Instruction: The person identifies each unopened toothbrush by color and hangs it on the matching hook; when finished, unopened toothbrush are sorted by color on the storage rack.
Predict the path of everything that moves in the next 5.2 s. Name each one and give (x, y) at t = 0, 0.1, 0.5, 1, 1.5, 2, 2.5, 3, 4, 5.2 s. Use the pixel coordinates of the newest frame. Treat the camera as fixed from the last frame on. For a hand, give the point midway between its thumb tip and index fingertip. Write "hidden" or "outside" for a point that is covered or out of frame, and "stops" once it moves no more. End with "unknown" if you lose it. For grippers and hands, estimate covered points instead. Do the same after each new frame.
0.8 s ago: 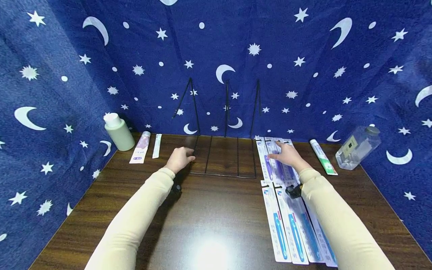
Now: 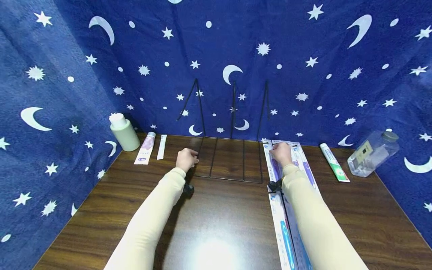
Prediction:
purple toothbrush in package: (271, 164) (271, 164) (270, 163) (273, 152) (279, 142) (278, 138) (263, 146) (236, 147) (231, 123) (230, 115)
right hand: (271, 151) (271, 151) (272, 151) (277, 138) (287, 132) (290, 132) (272, 140) (241, 143) (235, 118) (255, 124)

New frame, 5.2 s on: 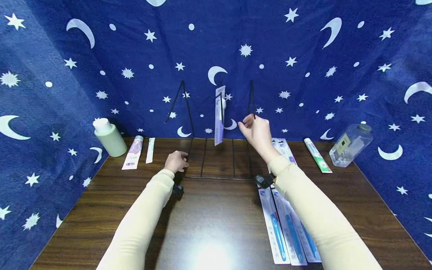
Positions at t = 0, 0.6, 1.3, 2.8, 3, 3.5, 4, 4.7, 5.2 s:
purple toothbrush in package: (277, 149) (277, 149) (270, 158) (268, 147) (267, 142) (267, 134) (251, 139) (219, 146) (218, 141)
right hand: (241, 123) (280, 143) (274, 150) (273, 135) (273, 130) (276, 127) (261, 134) (225, 141) (223, 136)

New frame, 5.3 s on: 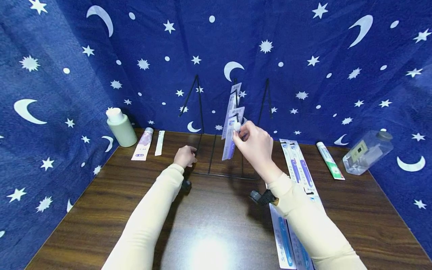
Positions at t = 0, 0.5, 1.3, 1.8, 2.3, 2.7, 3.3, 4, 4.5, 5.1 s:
purple toothbrush in package: (232, 134) (232, 119) stops
purple toothbrush in package: (292, 162) (292, 162) (292, 162) (292, 162) (292, 162) (292, 162) (293, 159) (295, 158) (297, 144) (296, 130)
right hand: (237, 132) (237, 115) (242, 116) (268, 132) (297, 147) (299, 146) (293, 149) (293, 148) (300, 131) (302, 124)

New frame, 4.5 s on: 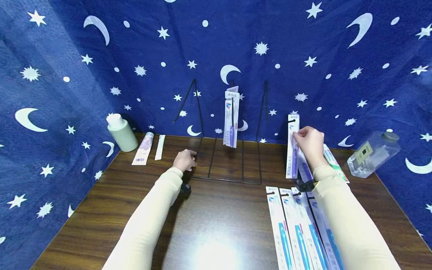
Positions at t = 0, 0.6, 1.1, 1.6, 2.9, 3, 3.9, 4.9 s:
purple toothbrush in package: (292, 147) (287, 133) (276, 138) (241, 150) (227, 126) stops
right hand: (299, 133) (299, 126) (289, 133) (251, 144) (233, 121) (233, 120) (266, 132) (308, 153)

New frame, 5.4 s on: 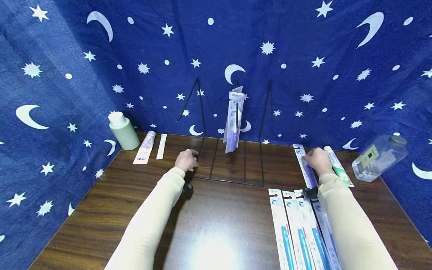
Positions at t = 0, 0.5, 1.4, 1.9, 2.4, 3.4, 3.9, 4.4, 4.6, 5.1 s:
purple toothbrush in package: (306, 167) (305, 166) (310, 149) (306, 138) (289, 139) (235, 147) (234, 138) (232, 130) stops
right hand: (308, 160) (307, 158) (319, 135) (316, 131) (300, 132) (241, 145) (238, 136) (236, 127) (237, 127) (261, 155)

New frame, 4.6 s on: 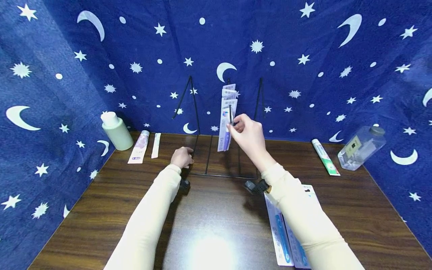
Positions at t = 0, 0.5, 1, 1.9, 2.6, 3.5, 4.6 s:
blue toothbrush in package: (277, 227) (277, 227) (277, 227) (278, 224) (276, 207) (255, 148) (249, 129)
right hand: (230, 123) (254, 150) (277, 187) (276, 204) (276, 184) (267, 140) (261, 121)

